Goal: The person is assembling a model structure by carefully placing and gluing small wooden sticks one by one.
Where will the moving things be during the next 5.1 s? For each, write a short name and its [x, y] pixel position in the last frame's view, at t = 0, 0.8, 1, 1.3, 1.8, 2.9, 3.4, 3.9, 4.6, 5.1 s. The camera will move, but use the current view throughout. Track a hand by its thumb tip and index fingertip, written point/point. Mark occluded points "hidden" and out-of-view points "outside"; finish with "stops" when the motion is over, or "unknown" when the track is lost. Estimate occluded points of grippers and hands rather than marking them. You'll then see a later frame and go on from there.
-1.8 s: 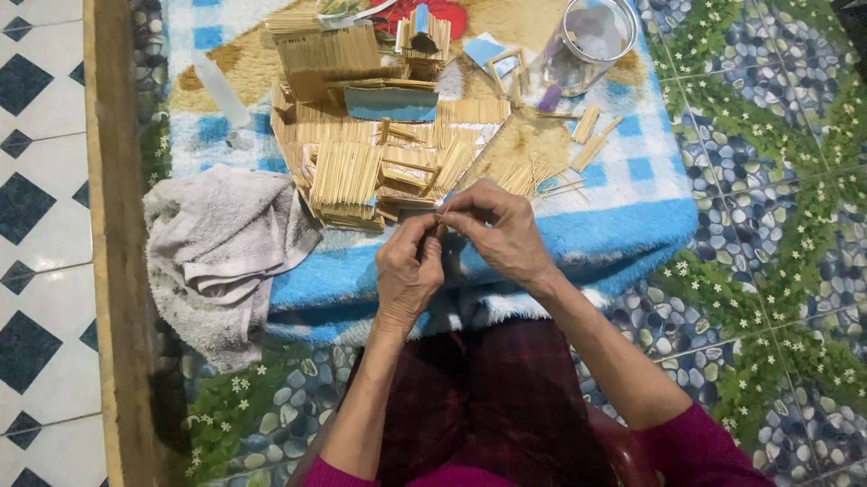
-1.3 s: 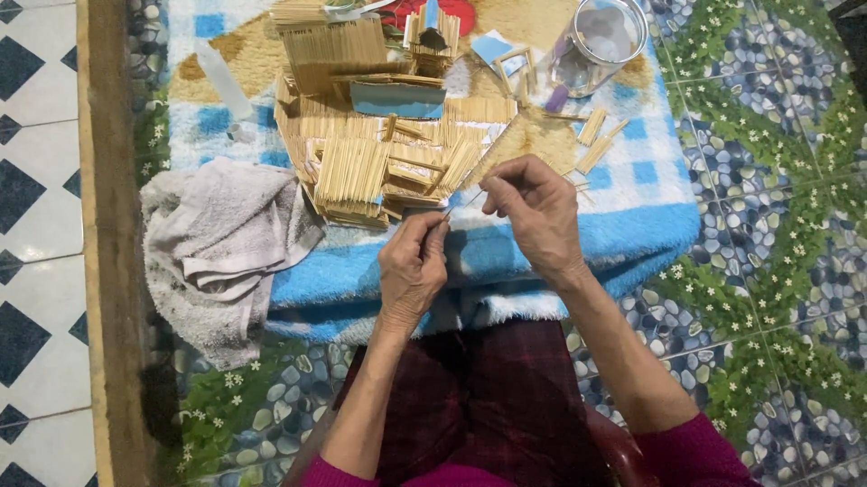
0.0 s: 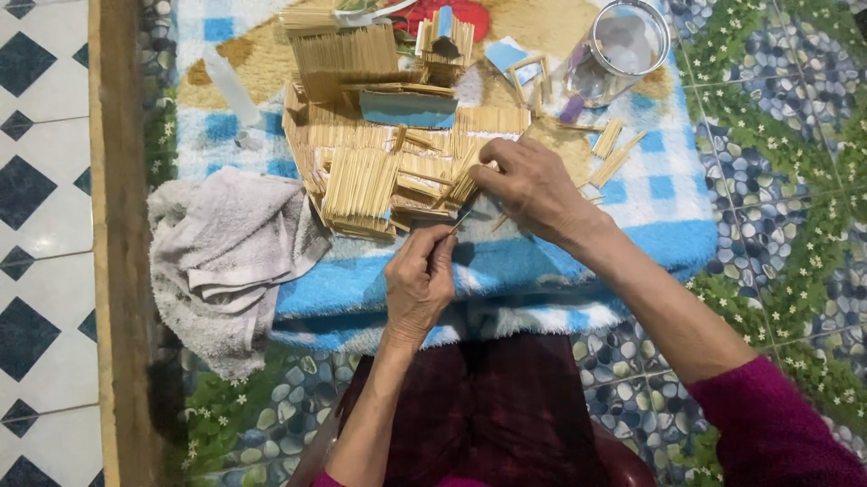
thin wooden stick: hidden [467, 229] [487, 218] [475, 222] [467, 194] hidden hidden hidden hidden hidden
thin wooden stick: hidden hidden hidden hidden hidden [458, 233] [477, 224] [473, 193] [456, 185] hidden
right hand: [480, 172]/[480, 181] [468, 225]/[469, 218] [503, 197]/[505, 200] [478, 223]/[478, 220] [493, 175]/[487, 185] [460, 237]/[457, 225] [483, 225]/[480, 220] [486, 184]/[479, 190] [470, 177]/[467, 177] [584, 195]/[583, 191]

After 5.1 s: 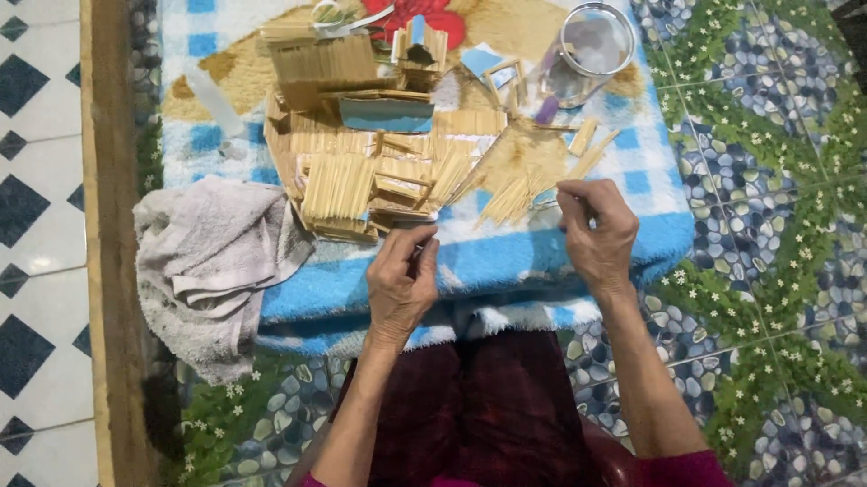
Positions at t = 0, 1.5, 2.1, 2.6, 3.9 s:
thin wooden stick: hidden hidden hidden [491, 204] [489, 224]
left hand: [432, 239]/[437, 230] [449, 244]/[453, 239] [446, 243]/[451, 239] [445, 244]/[449, 241] [438, 246]/[443, 242]
right hand: [559, 191]/[557, 187] [502, 178]/[484, 182] [475, 200]/[477, 197] [495, 194]/[499, 204] [502, 216]/[500, 210]

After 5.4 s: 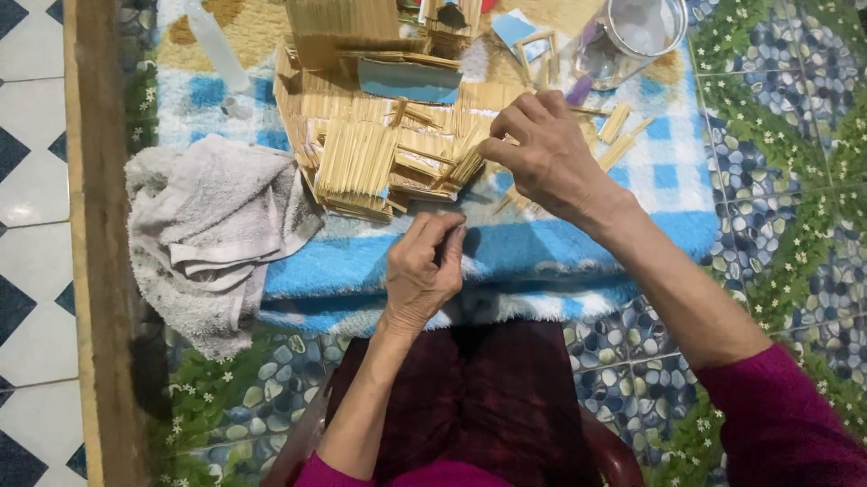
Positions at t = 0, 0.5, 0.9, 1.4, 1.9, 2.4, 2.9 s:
left hand: [463, 226]/[467, 223] [463, 225]/[466, 222] [464, 227]/[468, 221] [474, 231]/[476, 227] [548, 189]/[530, 182] [546, 184]/[532, 184] [541, 185]/[534, 193]
right hand: [496, 139]/[495, 155] [487, 135]/[477, 152] [556, 159]/[547, 166] [568, 191]/[564, 186] [609, 187]/[614, 181] [621, 190]/[626, 184] [615, 190]/[620, 186]

